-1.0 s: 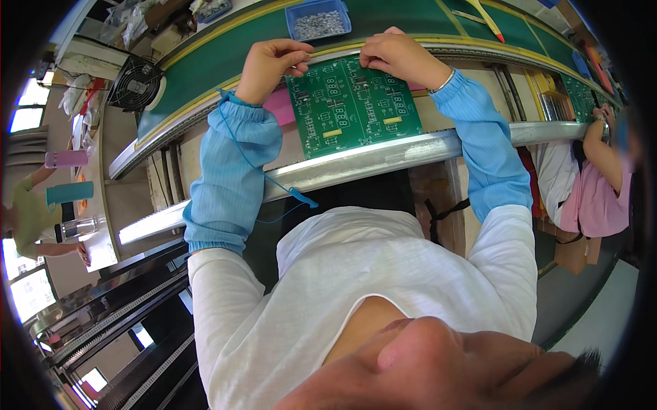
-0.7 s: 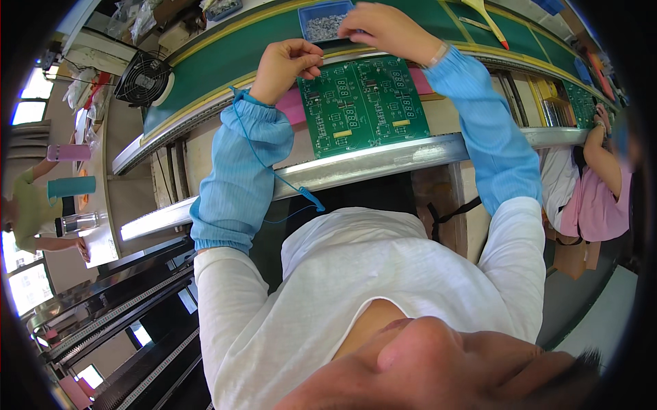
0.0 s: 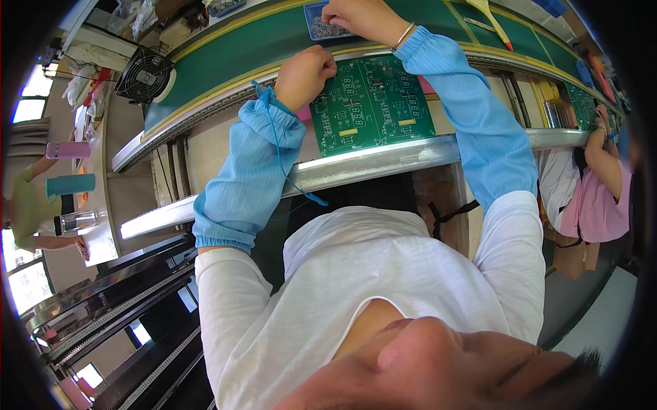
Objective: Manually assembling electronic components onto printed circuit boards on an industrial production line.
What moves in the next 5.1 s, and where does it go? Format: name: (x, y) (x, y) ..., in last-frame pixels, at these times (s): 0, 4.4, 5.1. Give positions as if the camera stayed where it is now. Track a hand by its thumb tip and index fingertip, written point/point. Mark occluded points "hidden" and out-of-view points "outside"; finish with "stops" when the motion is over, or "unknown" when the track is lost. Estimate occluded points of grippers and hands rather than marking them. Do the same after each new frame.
small gray electronic component: hidden (363, 26) (390, 51)
right hand: (334, 23)/(336, 20) (374, 28)/(372, 25) (397, 54)/(391, 48)

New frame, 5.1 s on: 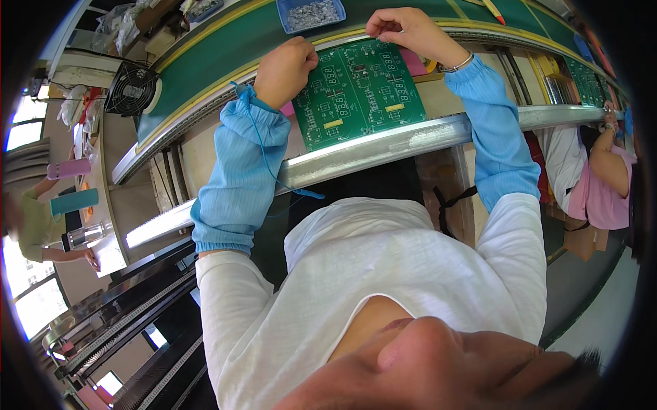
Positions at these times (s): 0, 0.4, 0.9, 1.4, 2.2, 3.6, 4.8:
small gray electronic component: (372, 35) (373, 34) (375, 37) (386, 52) hidden hidden hidden
small gray electronic component: hidden hidden hidden (313, 26) (304, 47) hidden hidden
left hand: (312, 63)/(311, 60) (314, 66)/(313, 62) (303, 21)/(300, 14) (309, 30)/(310, 23) (299, 46)/(300, 45) (308, 68)/(305, 63) (167, 248)/(164, 241)
right hand: (380, 37)/(373, 32) (382, 37)/(378, 29) (380, 37)/(374, 29) (389, 52)/(385, 47) (346, 22)/(342, 17) (338, 4)/outside (431, 63)/(425, 56)

